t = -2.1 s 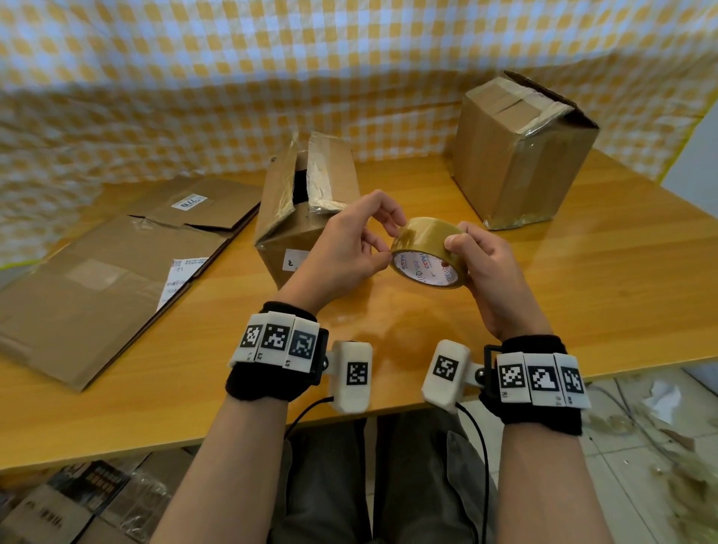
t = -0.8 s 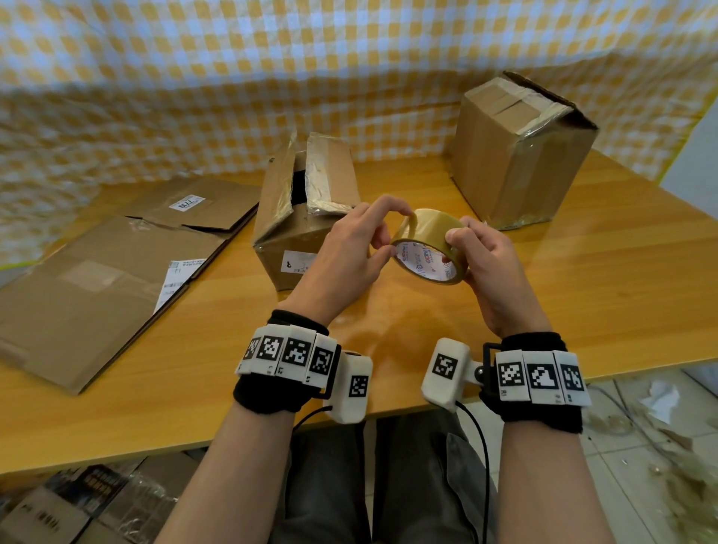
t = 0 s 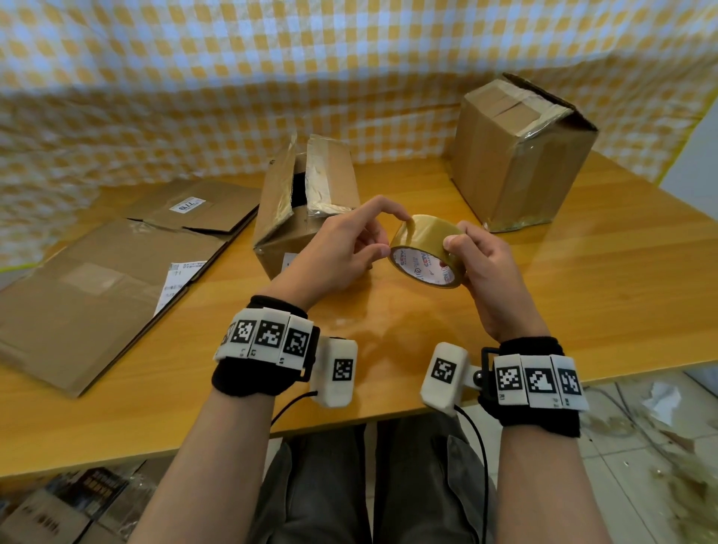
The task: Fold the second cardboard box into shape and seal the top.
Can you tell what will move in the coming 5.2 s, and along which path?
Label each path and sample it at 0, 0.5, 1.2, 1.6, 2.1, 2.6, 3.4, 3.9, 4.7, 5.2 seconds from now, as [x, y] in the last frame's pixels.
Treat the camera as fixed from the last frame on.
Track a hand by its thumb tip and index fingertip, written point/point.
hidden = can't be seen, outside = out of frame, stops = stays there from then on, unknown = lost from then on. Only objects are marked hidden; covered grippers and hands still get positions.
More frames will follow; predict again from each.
roll of brown packing tape: [426, 251] [424, 251] [428, 250] [422, 240] [416, 242] [417, 243] [415, 240] [419, 235] [421, 231] [418, 227]
left hand: [389, 245]/[408, 218] [387, 240]/[407, 217] [389, 240]/[407, 218] [387, 238]/[406, 204] [375, 228]/[397, 203] [368, 221]/[390, 208] [375, 211]/[389, 203] [372, 194]/[399, 195] [378, 190]/[401, 188] [393, 195]/[393, 193]
right hand: [446, 237]/[451, 255] [444, 237]/[455, 255] [444, 237]/[457, 256] [438, 226]/[452, 248] [433, 227]/[447, 250] [420, 233]/[430, 251] [411, 231]/[422, 251] [417, 226]/[427, 247] stops

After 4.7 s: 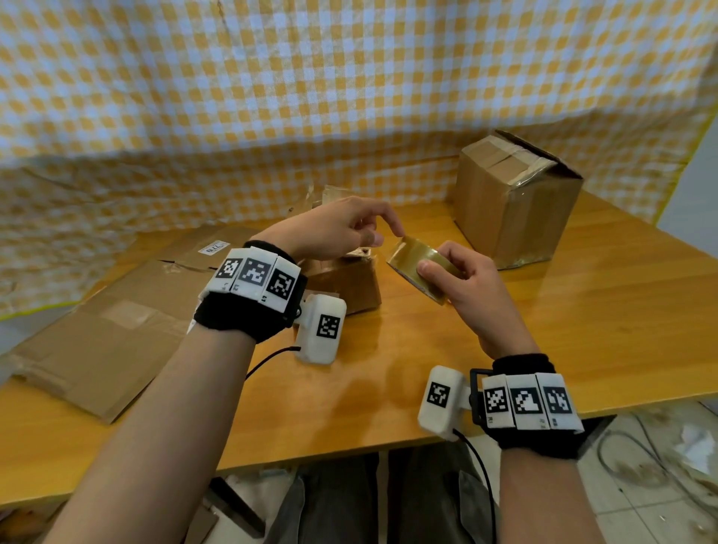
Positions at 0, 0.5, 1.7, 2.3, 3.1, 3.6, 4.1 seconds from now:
roll of brown packing tape: [423, 269] [421, 265] [359, 178] [318, 217] [320, 211] [313, 206] [312, 209]
left hand: [385, 234]/[405, 232] [398, 238]/[398, 236] [339, 105]/[339, 112] [314, 169]/[309, 174] [321, 181]/[320, 185] [318, 186]/[315, 193] [315, 197]/[311, 203]
right hand: [419, 261]/[430, 279] [418, 260]/[429, 278] [364, 206]/[361, 183] [317, 229]/[317, 223] [323, 216]/[317, 217] [321, 225]/[319, 221] [321, 210]/[315, 211]

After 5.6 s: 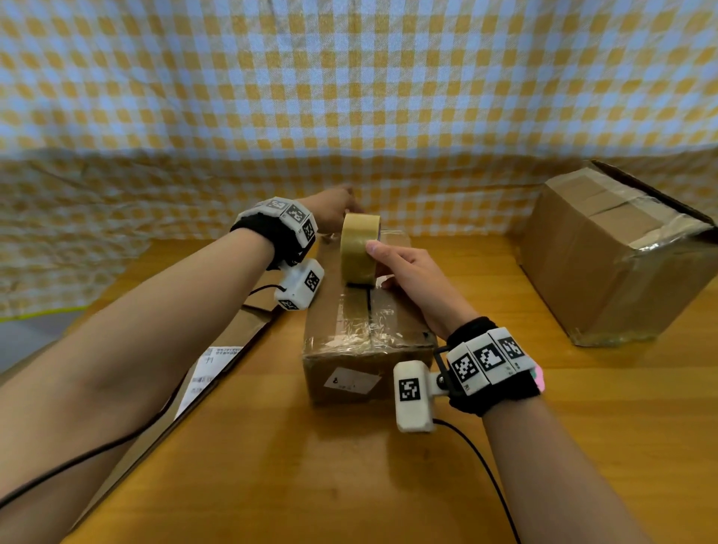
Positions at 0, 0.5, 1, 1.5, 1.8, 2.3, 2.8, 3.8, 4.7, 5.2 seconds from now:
roll of brown packing tape: [360, 249] [366, 245] [371, 260] [367, 253] [368, 250] [366, 245] [373, 266] [368, 259] [372, 253] [389, 327]
narrow cardboard box with white label: [367, 322] [367, 322] [367, 322] [367, 322] [367, 322] [367, 322] [367, 322] [367, 322] [367, 322] [363, 305]
left hand: [356, 229]/[359, 227] [361, 240]/[350, 243] [379, 253]/[359, 250] [351, 255]/[351, 260] [352, 257]/[355, 261] [346, 251]/[357, 250] [351, 243]/[359, 253] [349, 266]/[348, 257] [352, 257]/[351, 266] [381, 269]/[372, 253]
right hand: [369, 240]/[354, 259] [380, 227]/[358, 259] [373, 257]/[364, 265] [359, 258]/[355, 266] [353, 265]/[356, 265] [350, 259]/[355, 262] [363, 249]/[359, 260] [358, 271]/[353, 261] [358, 259]/[356, 265] [380, 302]/[368, 322]

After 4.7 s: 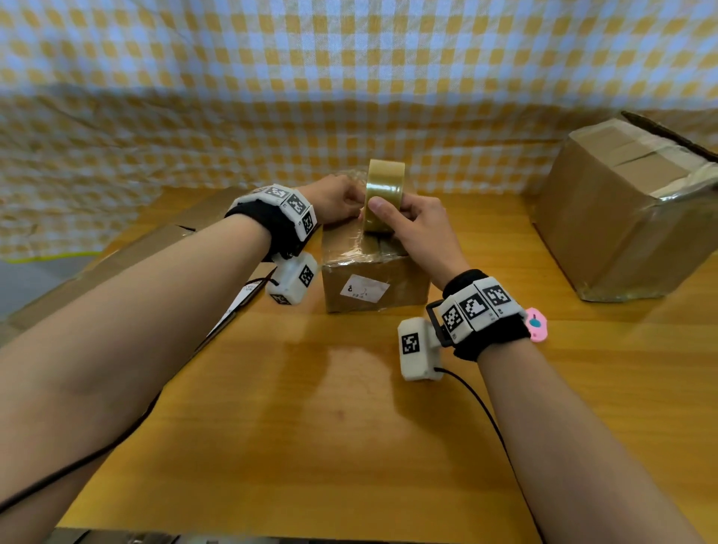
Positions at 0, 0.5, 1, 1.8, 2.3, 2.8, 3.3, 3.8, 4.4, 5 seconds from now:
roll of brown packing tape: [385, 196] [400, 265] [388, 302] [392, 305] [392, 305] [397, 306] [397, 309] [399, 310] [398, 313] [441, 317]
narrow cardboard box with white label: [374, 246] [377, 249] [379, 252] [391, 262] [394, 259] [381, 251] [367, 255] [381, 256] stops
small pink box cutter: [535, 324] [535, 324] [535, 324] [527, 302] [522, 289] [413, 237] [390, 248] [483, 294] [488, 301] [493, 309]
left hand: [364, 204]/[363, 213] [393, 215]/[385, 202] [387, 228]/[384, 199] [408, 257]/[392, 218] [412, 262]/[397, 213] [409, 281]/[397, 221] [406, 281]/[415, 240] [401, 290]/[394, 218] [397, 294]/[393, 218] [403, 240]/[394, 224]
right hand: [371, 199]/[369, 208] [392, 237]/[379, 259] [380, 287]/[369, 300] [469, 290]/[473, 296] [517, 299]/[510, 295] [409, 236]/[402, 236] [386, 253]/[376, 249] [480, 300]/[474, 287] [391, 281]/[405, 308] [431, 275]/[436, 291]

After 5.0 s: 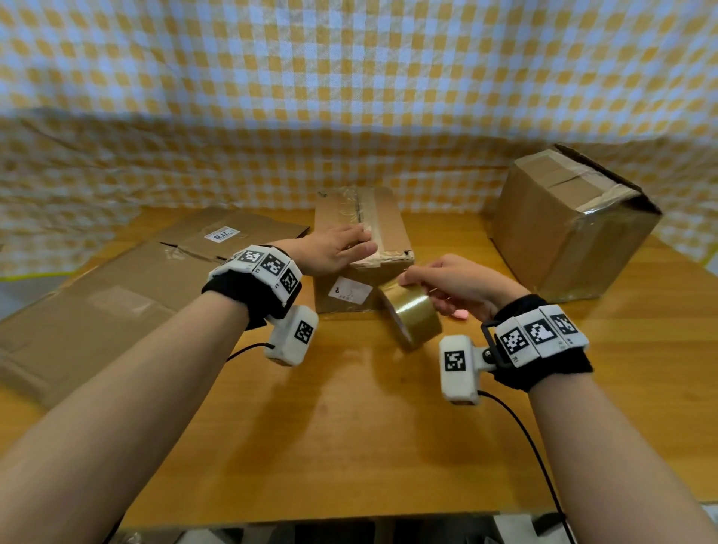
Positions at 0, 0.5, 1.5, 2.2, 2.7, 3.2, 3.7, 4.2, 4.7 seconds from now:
roll of brown packing tape: [411, 314] [505, 312] [529, 312] stops
narrow cardboard box with white label: [361, 248] [362, 248] [369, 262] [373, 283] [375, 289] [375, 291] [375, 291] [376, 288] [374, 241]
left hand: [376, 249]/[368, 237] [382, 271]/[367, 241] [374, 250]/[367, 225] [367, 240]/[353, 200] [371, 234]/[343, 214] [369, 232]/[344, 209] [365, 238]/[352, 202] [366, 207]/[339, 190] [341, 175]/[320, 166]
right hand: [401, 279]/[406, 294] [478, 286]/[497, 296] [364, 253]/[368, 225] [364, 282]/[366, 230] [366, 287]/[367, 233] [374, 288]/[371, 240] [374, 289]/[369, 241] [378, 278]/[369, 243] [395, 253]/[417, 209]

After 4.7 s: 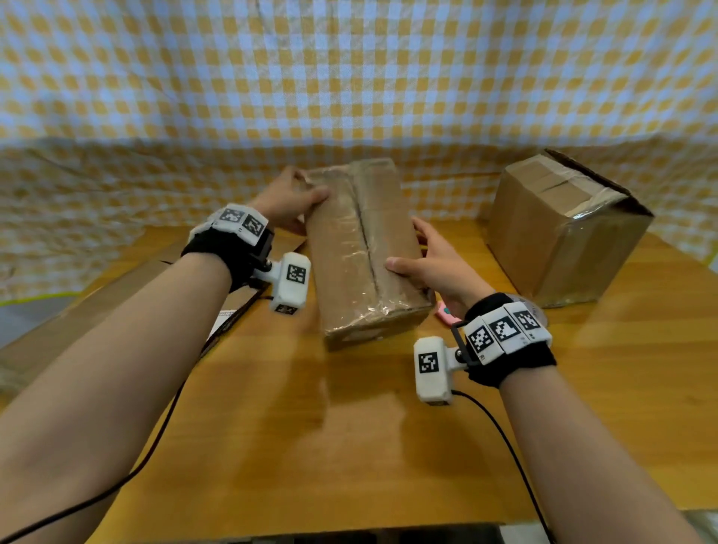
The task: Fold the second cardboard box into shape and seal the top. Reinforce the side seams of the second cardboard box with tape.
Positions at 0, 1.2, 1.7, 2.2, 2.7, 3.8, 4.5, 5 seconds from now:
roll of brown packing tape: [525, 317] [504, 325] [487, 316] [419, 348] [407, 357] [403, 360] [410, 347] [407, 348]
narrow cardboard box with white label: [367, 252] [376, 237] stops
left hand: [331, 190]/[311, 182] [361, 196]/[323, 144] [402, 240]/[389, 223] [429, 374]/[407, 296] [415, 368]/[401, 297] [376, 316]/[376, 326] [374, 313]/[376, 316] [373, 320]/[371, 319]
right hand: [385, 265]/[407, 220] [485, 302]/[497, 311] [485, 310]/[475, 300] [450, 369]/[437, 348] [435, 380]/[428, 357] [431, 377]/[409, 358] [419, 333]/[409, 337] [408, 335]/[403, 340]

